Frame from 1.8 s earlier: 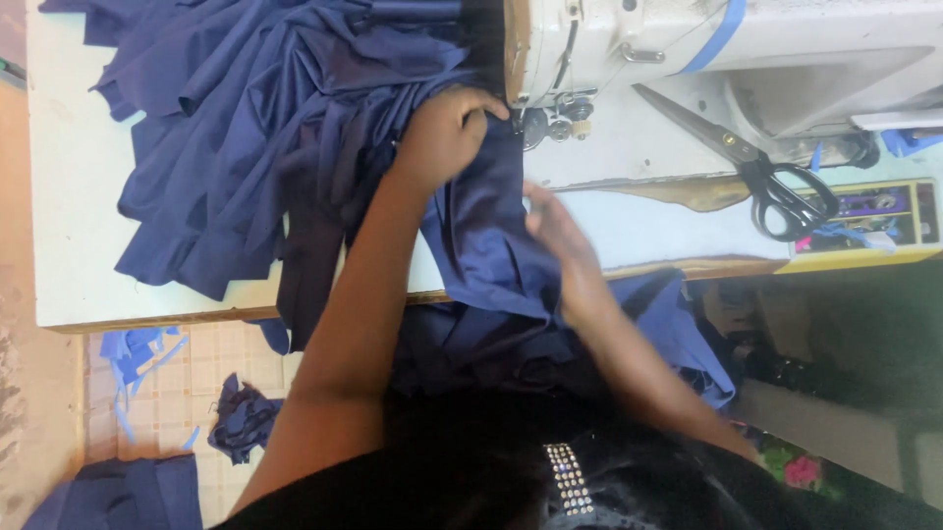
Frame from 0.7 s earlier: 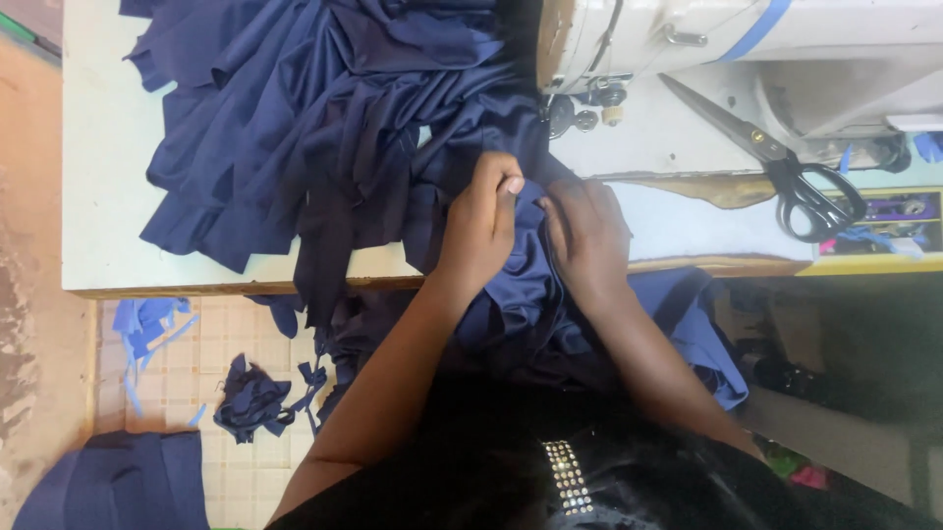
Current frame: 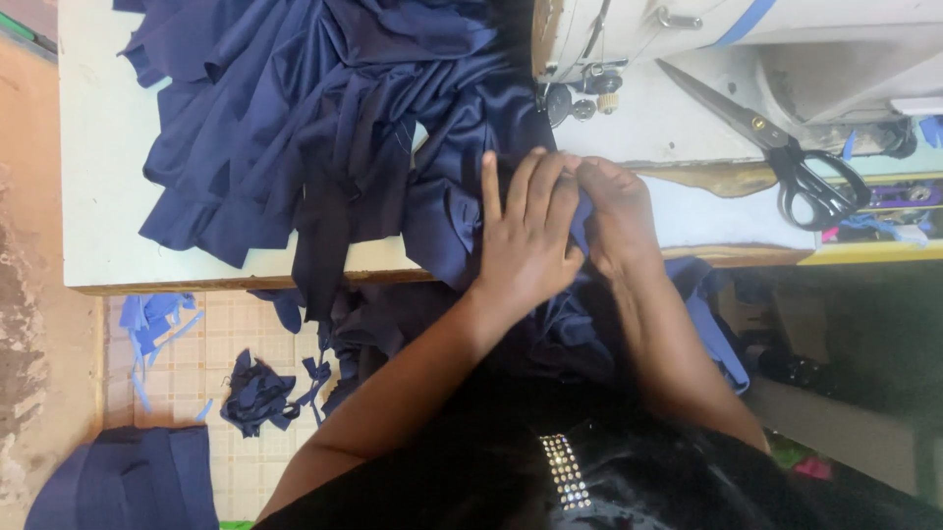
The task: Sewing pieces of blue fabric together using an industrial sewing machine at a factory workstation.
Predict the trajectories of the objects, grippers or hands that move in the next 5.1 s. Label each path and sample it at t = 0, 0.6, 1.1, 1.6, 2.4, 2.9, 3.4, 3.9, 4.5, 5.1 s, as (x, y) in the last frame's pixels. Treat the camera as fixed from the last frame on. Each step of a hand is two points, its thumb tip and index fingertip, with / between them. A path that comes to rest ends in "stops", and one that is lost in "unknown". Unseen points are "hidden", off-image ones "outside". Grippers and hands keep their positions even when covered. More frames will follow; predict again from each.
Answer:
navy blue fabric piece: (479, 199) (486, 172) (479, 155) (474, 136) (467, 145) (479, 165) (401, 170) (410, 165) stops
navy blue fabric piece: hidden hidden hidden hidden hidden hidden (622, 332) (587, 331) (588, 332) (538, 314)
left hand: (562, 229)/(573, 179) (534, 238)/(541, 226) (540, 199)/(546, 176) (554, 162)/(550, 119) (490, 109)/(531, 116) (491, 110)/(531, 113) (394, 177)/(373, 179) (545, 329)/(538, 339) (560, 314)/(537, 194) (500, 320)/(493, 247)
right hand: (574, 163)/(568, 167) (541, 210)/(554, 201) (562, 202)/(546, 159) (581, 101)/(570, 107) (813, 107)/(835, 83) (853, 169)/(857, 130) (851, 165)/(897, 126) (610, 310)/(616, 313) (658, 364)/(664, 316) (562, 332)/(540, 315)

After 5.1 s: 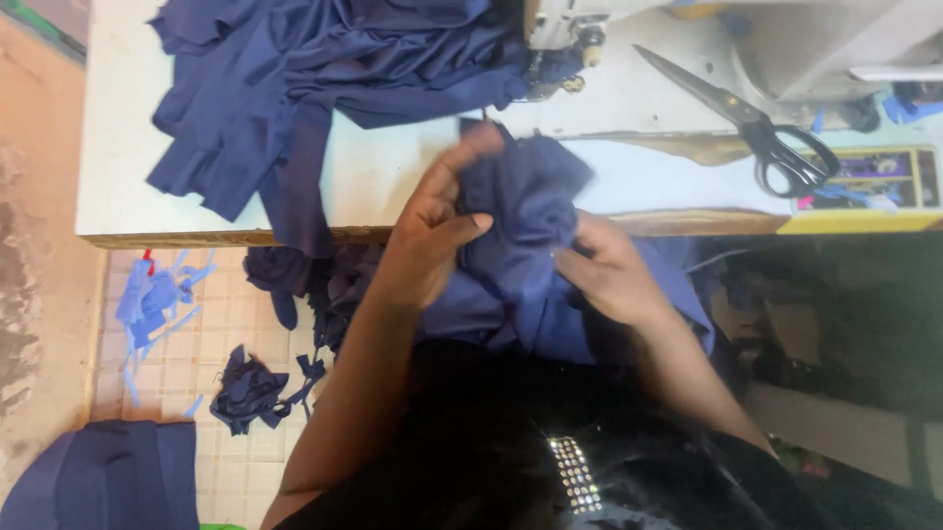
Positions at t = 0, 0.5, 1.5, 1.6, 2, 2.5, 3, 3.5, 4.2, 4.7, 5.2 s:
navy blue fabric piece: (528, 236) (575, 343) (615, 312) (619, 322) (599, 277) (563, 255) (565, 306) (570, 282) (539, 272) (530, 237) (560, 215)
left hand: (490, 219)/(486, 158) (535, 354)/(525, 342) (533, 308)/(531, 287) (520, 345)/(497, 337) (526, 233)/(569, 254) (490, 168)/(495, 175) (572, 254)/(580, 260) (565, 227)/(561, 220) (506, 180)/(502, 186) (526, 131)/(515, 105) (555, 149)/(539, 113)
right hand: (549, 250)/(529, 238) (618, 380)/(605, 374) (664, 281)/(638, 262) (683, 302)/(665, 282) (666, 221)/(659, 220) (723, 204)/(744, 254) (586, 261)/(565, 231) (613, 218)/(628, 213) (593, 234)/(595, 218) (590, 165)/(620, 199) (730, 122)/(747, 138)

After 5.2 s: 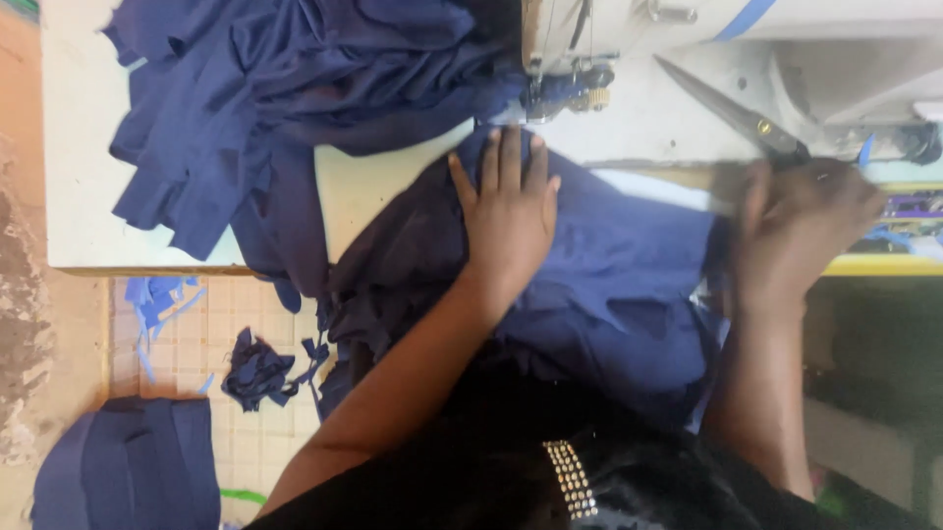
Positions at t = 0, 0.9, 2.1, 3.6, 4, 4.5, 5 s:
navy blue fabric piece: (560, 250) (551, 198) (470, 162) (473, 136) (472, 131) (457, 126) (439, 125)
left hand: (556, 181)/(539, 139) (540, 130)/(555, 93) (517, 222)/(533, 160) (539, 171)/(539, 170) (533, 172)/(537, 166) (522, 145)/(530, 141) (496, 100)/(506, 111)
right hand: (761, 162)/(780, 180) (853, 162)/(868, 120) (539, 197)/(559, 183) (541, 193)/(547, 199) (542, 183)/(538, 181) (539, 161)/(540, 167) (510, 138)/(503, 149)

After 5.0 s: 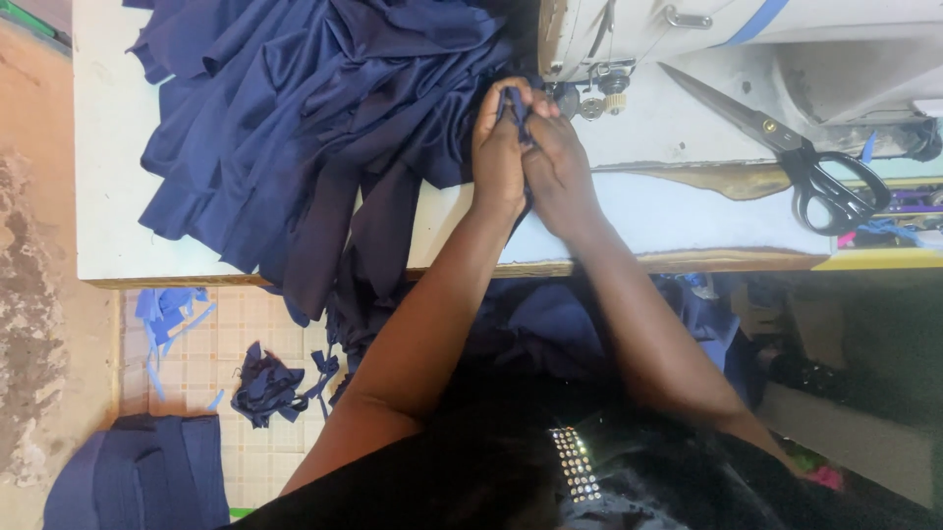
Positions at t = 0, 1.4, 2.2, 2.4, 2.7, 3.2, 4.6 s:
navy blue fabric piece: (460, 125) (483, 135) (488, 149) (486, 144) (484, 161) (474, 121) (441, 96)
left hand: (513, 101)/(524, 111) (538, 167)/(557, 162) (568, 185)/(570, 177) (549, 199)/(554, 197) (528, 235)/(553, 216) (531, 164)/(555, 146) (505, 110)/(544, 112)
right hand: (528, 136)/(521, 147) (558, 176)/(570, 175) (577, 175)/(565, 186) (561, 197)/(570, 206) (566, 224)/(550, 203) (569, 167)/(553, 126) (887, 129)/(905, 102)

